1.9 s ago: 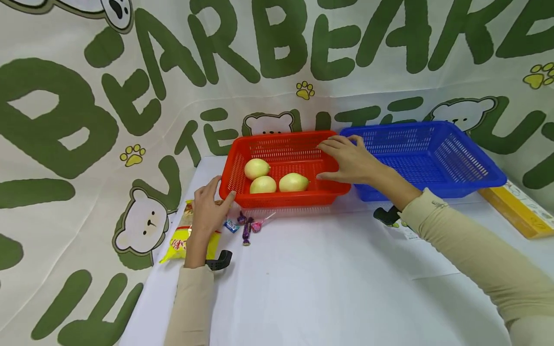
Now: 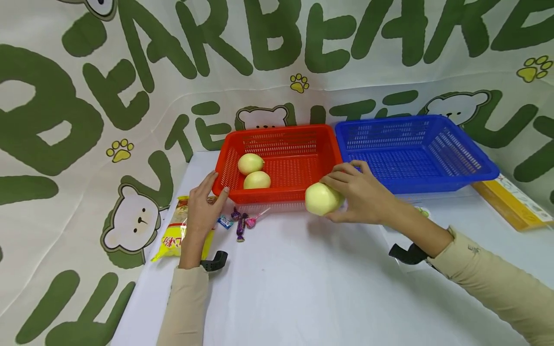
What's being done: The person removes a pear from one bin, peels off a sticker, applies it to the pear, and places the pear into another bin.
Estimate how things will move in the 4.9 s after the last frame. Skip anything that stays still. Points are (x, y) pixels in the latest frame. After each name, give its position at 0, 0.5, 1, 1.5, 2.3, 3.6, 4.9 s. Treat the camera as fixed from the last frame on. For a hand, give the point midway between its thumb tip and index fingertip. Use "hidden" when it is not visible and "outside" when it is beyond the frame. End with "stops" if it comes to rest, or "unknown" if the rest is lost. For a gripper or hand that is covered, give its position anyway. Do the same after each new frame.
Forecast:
pale yellow pear: (322, 199) (323, 233) (322, 235) (329, 234) (329, 234) (329, 234) (322, 227)
white sticker with pear picture: (391, 223) (391, 223) (391, 223) (391, 223) (391, 220) (355, 216) (325, 213)
left hand: (214, 180) (214, 180) (214, 181) (230, 181) (392, 247) (346, 223) (317, 217)
right hand: (319, 203) (321, 234) (322, 231) (369, 222) (397, 228) (360, 217) (326, 221)

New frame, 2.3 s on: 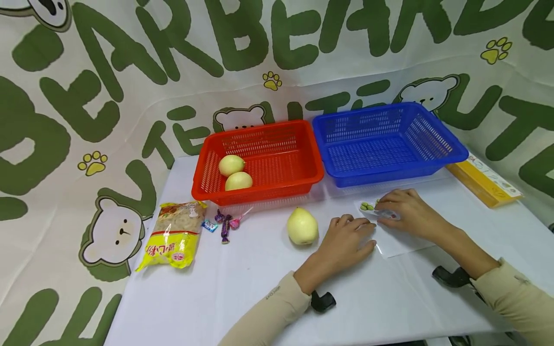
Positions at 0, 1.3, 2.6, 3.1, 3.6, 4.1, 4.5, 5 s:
white sticker with pear picture: (369, 210) (330, 209) (304, 208) (305, 213) (304, 218) (303, 219) (305, 226) (303, 225)
left hand: (370, 235) (322, 216) (296, 212) (297, 212) (298, 216) (298, 218) (296, 215) (301, 228)
right hand: (375, 217) (335, 209) (305, 216) (302, 212) (300, 219) (300, 216) (299, 215) (311, 211)

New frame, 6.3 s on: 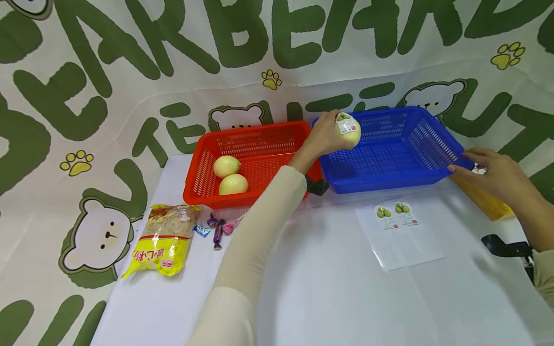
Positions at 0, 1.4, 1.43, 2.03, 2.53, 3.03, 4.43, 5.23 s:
pale yellow pear: (346, 132) (337, 148) stops
pale yellow pear: (233, 185) (233, 185) (233, 185) (233, 185) (233, 185) (233, 185) (227, 183) (254, 174)
white sticker with pear picture: (345, 123) (339, 141) stops
left hand: (341, 127) (290, 131) (281, 133) (187, 174) (182, 186) stops
right hand: (458, 161) (460, 160) (460, 160) (460, 161) (412, 144) (287, 151) (222, 180) (263, 176)

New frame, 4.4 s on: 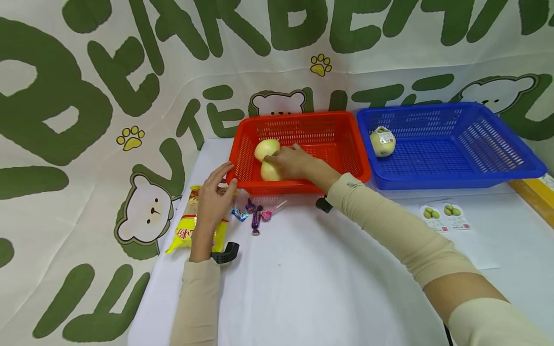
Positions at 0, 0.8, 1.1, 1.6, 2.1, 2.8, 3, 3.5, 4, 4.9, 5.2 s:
pale yellow pear: (273, 171) (320, 163) (352, 214) (362, 225) (375, 231) (375, 231) (375, 231) (375, 231) (375, 231) (356, 232) (358, 230)
white sticker with pear picture: (435, 217) (435, 217) (435, 217) (435, 217) (435, 217) (443, 210) (443, 216) (387, 211) (352, 212) (342, 222) (345, 220)
left hand: (228, 171) (227, 171) (227, 171) (234, 170) (422, 235) (425, 233) (429, 228) (372, 211) (340, 215) (331, 211) (336, 213)
right hand: (264, 168) (314, 166) (342, 215) (348, 227) (430, 211) (452, 205) (451, 209) (394, 206) (358, 213) (341, 215) (340, 215)

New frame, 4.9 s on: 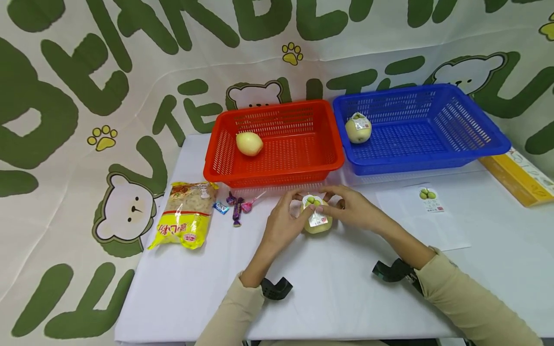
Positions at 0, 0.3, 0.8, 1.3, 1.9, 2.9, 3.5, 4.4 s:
pale yellow pear: (317, 218) (318, 216) (321, 217) (321, 218) (318, 224) (322, 228) (321, 226) (342, 170)
white sticker with pear picture: (315, 210) (318, 208) (322, 208) (324, 209) (320, 217) (325, 225) (325, 222) (343, 164)
left hand: (304, 200) (309, 201) (314, 202) (315, 210) (316, 214) (316, 212) (318, 219) (340, 168)
right hand: (314, 204) (313, 203) (318, 204) (320, 214) (315, 215) (319, 208) (319, 217) (430, 153)

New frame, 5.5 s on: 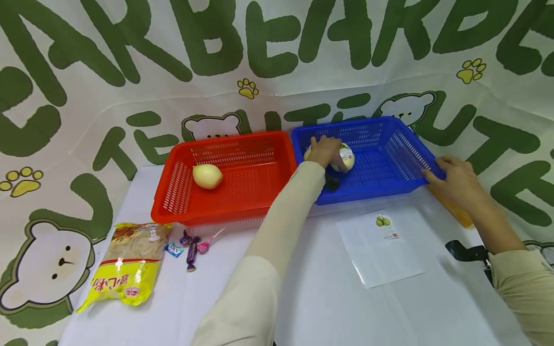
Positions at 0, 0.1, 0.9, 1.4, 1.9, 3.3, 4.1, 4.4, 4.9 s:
pale yellow pear: (207, 176) (207, 176) (207, 176) (207, 176) (207, 176) (204, 174) (263, 214) (272, 237) (274, 236)
left hand: (340, 156) (342, 156) (187, 174) (154, 201) stops
right hand: (430, 166) (430, 165) (436, 164) (424, 160) (261, 161) (198, 175) (261, 217) (270, 239) (274, 238)

